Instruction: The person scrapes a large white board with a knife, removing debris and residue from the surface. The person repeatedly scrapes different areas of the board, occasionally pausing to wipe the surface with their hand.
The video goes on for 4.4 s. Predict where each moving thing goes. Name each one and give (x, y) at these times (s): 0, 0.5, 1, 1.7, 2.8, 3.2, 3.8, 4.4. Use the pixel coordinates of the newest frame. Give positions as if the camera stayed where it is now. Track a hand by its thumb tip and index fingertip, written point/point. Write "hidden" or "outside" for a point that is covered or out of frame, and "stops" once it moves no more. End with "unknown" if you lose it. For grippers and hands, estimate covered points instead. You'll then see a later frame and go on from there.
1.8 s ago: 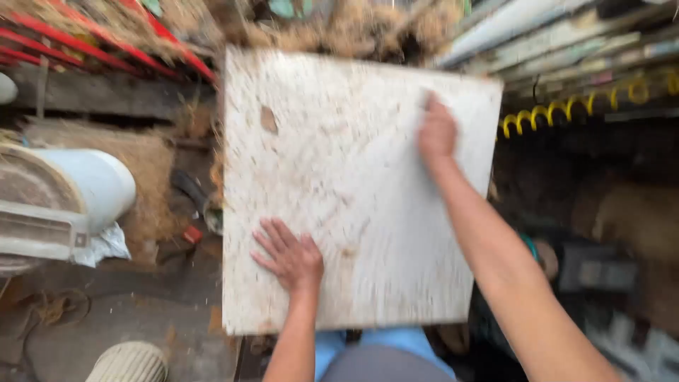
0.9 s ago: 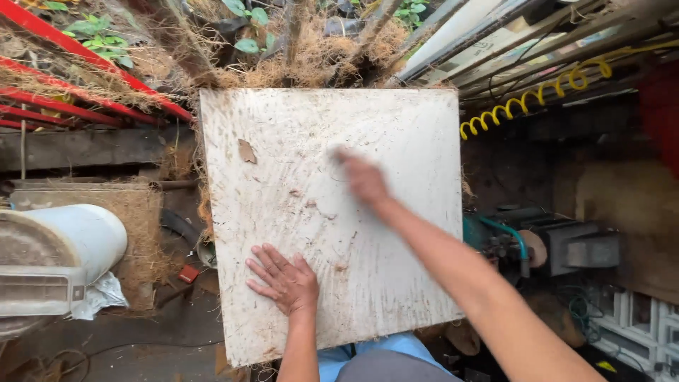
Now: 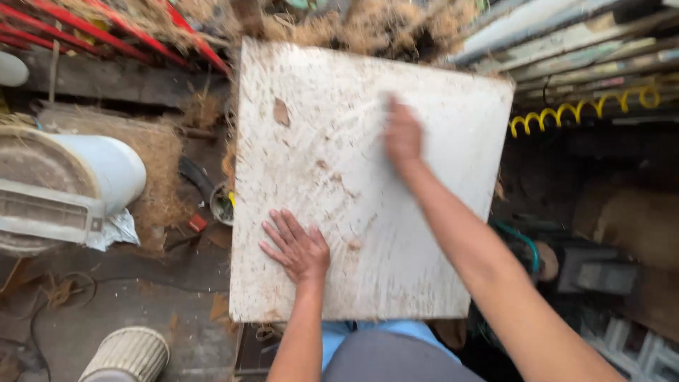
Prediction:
wooden-handled knife: (392, 119) (490, 118) (490, 131) (477, 104) (462, 127) (416, 139) (424, 126) (487, 126)
right hand: (393, 124)/(391, 100) (493, 109)/(499, 93) (495, 123)/(500, 106) (490, 82)/(492, 79) (463, 128)/(467, 107) (420, 137)/(413, 124) (424, 121)/(422, 96) (495, 119)/(499, 99)

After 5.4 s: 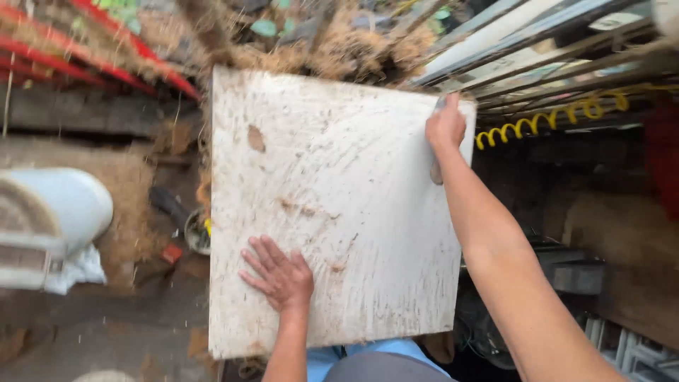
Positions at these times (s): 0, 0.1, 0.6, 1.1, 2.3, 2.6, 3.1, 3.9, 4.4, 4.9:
wooden-handled knife: (438, 129) (392, 109) (344, 99) (327, 166) (447, 245) (468, 222) (473, 255) (433, 147) (390, 156) (402, 152)
left hand: (296, 249)/(262, 238) (293, 250)/(261, 240) (293, 250)/(263, 237) (299, 251)/(269, 236) (443, 217)/(443, 226) (397, 203)/(395, 206) (389, 221)/(385, 198) (237, 264)/(207, 257) (218, 273)/(216, 262) (214, 272)/(217, 269)
right hand: (441, 113)/(444, 103) (399, 105)/(398, 81) (349, 103)/(340, 78) (331, 178)/(309, 153) (447, 247)/(439, 246) (472, 229)/(465, 226) (477, 257)/(480, 262) (436, 149)/(433, 130) (391, 155)/(389, 134) (400, 152)/(403, 129)

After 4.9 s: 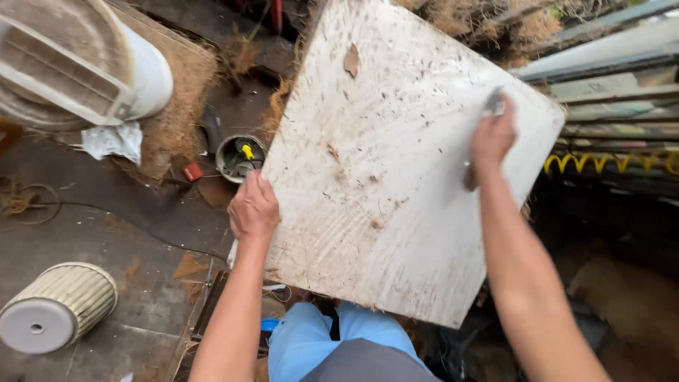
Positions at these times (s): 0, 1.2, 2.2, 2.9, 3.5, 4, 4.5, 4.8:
wooden-handled knife: (487, 125) (389, 98) (395, 97) (312, 149) (353, 145) (342, 167) (458, 134) (406, 145)
right hand: (485, 124)/(498, 101) (393, 106)/(382, 74) (398, 102)/(399, 76) (323, 162)/(307, 130) (354, 154)/(345, 130) (334, 175)/(335, 153) (461, 137)/(461, 119) (407, 151)/(400, 132)

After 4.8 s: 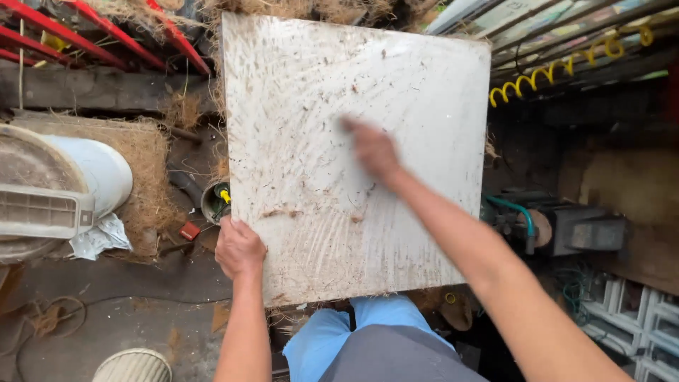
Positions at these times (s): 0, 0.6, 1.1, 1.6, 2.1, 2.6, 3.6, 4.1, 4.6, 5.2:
wooden-handled knife: (355, 134) (388, 92) (378, 111) (380, 200) (424, 141) (437, 138) (435, 141) (434, 140) (406, 198) (470, 158)
left hand: (234, 220)/(236, 224) (232, 218)/(234, 224) (233, 222)/(234, 225) (241, 219)/(224, 200) (398, 182)/(396, 149) (243, 241)/(210, 241) (343, 202)/(321, 172) (400, 238)/(399, 204) (401, 192)/(399, 195) (392, 215)/(386, 189)
right hand: (359, 139)/(345, 124) (401, 94)/(387, 76) (384, 117)/(373, 106) (362, 200)/(351, 189) (430, 142)/(428, 137) (445, 137)/(441, 136) (442, 140)/(438, 139) (437, 138)/(437, 139) (415, 201)/(407, 199) (476, 163)/(470, 175)

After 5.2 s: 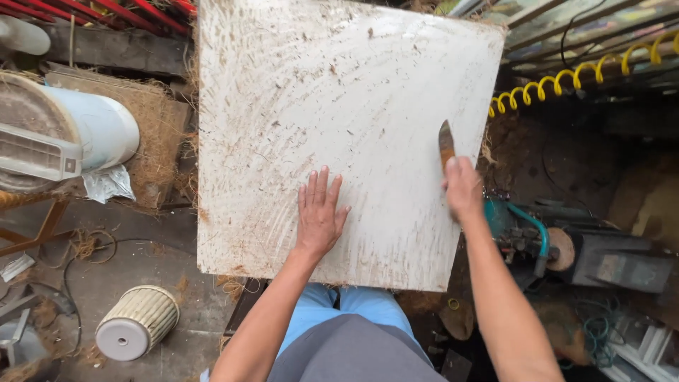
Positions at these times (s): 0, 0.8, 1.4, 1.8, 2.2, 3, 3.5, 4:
wooden-handled knife: (448, 155) (369, 170) (409, 110) (361, 202) (354, 192) (408, 111) (367, 159) (364, 125)
left hand: (346, 206)/(339, 177) (294, 121)/(290, 94) (295, 125)/(291, 91) (293, 130)/(292, 93) (293, 128)/(290, 93) (288, 129)/(286, 93) (287, 128)/(285, 90) (181, 277)/(186, 266)
right hand: (452, 161)/(448, 174) (361, 175)/(336, 153) (415, 113)/(408, 101) (349, 212)/(324, 195) (351, 207)/(328, 175) (413, 115)/(407, 93) (370, 159)/(361, 144) (375, 131)/(359, 106)

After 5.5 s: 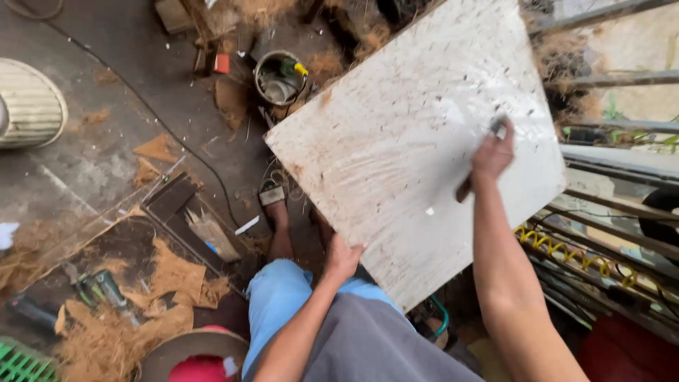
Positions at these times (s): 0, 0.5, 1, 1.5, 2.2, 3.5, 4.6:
wooden-handled knife: (483, 155) (469, 156) (361, 175) (360, 154) (455, 130) (359, 182) (521, 217)
left hand: (366, 242)/(357, 230) (366, 247)/(351, 249) (368, 245)/(359, 241) (369, 242)/(351, 240) (363, 244)/(342, 251) (334, 227)/(310, 216) (234, 166)/(227, 136)
right hand: (491, 136)/(505, 117) (472, 140)/(475, 116) (362, 184)/(355, 156) (364, 161)/(362, 126) (458, 122)/(473, 97) (362, 184)/(352, 160) (532, 205)/(533, 198)

